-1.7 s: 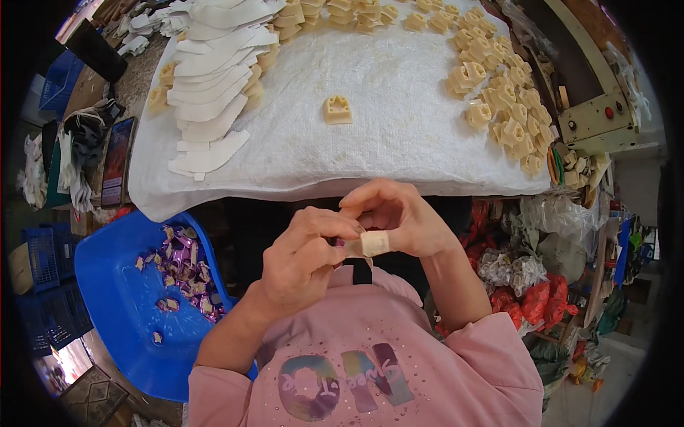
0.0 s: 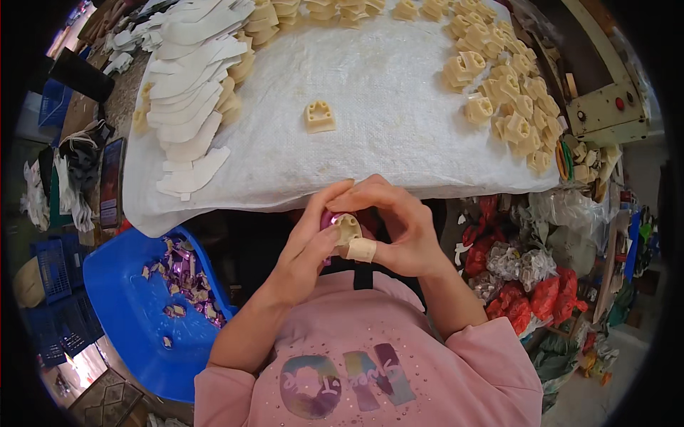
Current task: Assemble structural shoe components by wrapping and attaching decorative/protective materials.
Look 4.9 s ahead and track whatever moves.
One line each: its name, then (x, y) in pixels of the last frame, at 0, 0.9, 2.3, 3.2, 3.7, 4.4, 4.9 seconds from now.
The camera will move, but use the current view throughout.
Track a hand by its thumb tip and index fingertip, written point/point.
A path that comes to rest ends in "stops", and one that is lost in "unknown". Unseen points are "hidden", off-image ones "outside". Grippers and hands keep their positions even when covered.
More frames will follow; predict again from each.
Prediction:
purple foil-wrapped shoe heel: (342, 230) (326, 221) (347, 228) (272, 218) hidden hidden hidden
left hand: (332, 220)/(345, 183) (313, 216)/(310, 183) (359, 235)/(341, 204) (285, 220)/(253, 204) (197, 253)/(184, 242) (162, 288)/(146, 282) (324, 178)/(328, 142)
right hand: (341, 245)/(343, 196) (346, 224)/(317, 197) (366, 203)/(350, 206) (326, 188)/(303, 175) (329, 193)/(313, 173) (322, 211)/(304, 199) (382, 222)/(366, 217)

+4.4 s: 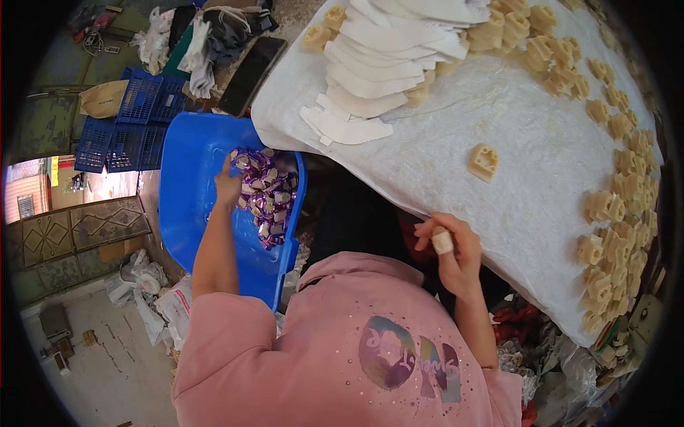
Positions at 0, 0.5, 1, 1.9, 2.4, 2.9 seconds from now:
left hand: (245, 175)/(233, 160) (458, 217)/(483, 194) (547, 339)/(560, 339) (542, 289)/(541, 302) (537, 338)/(538, 341) (502, 409)/(502, 405)
right hand: (435, 235)/(431, 218) (467, 279)/(460, 264) (423, 383)/(422, 380) (414, 369)/(413, 364) (336, 403)/(334, 399) outside

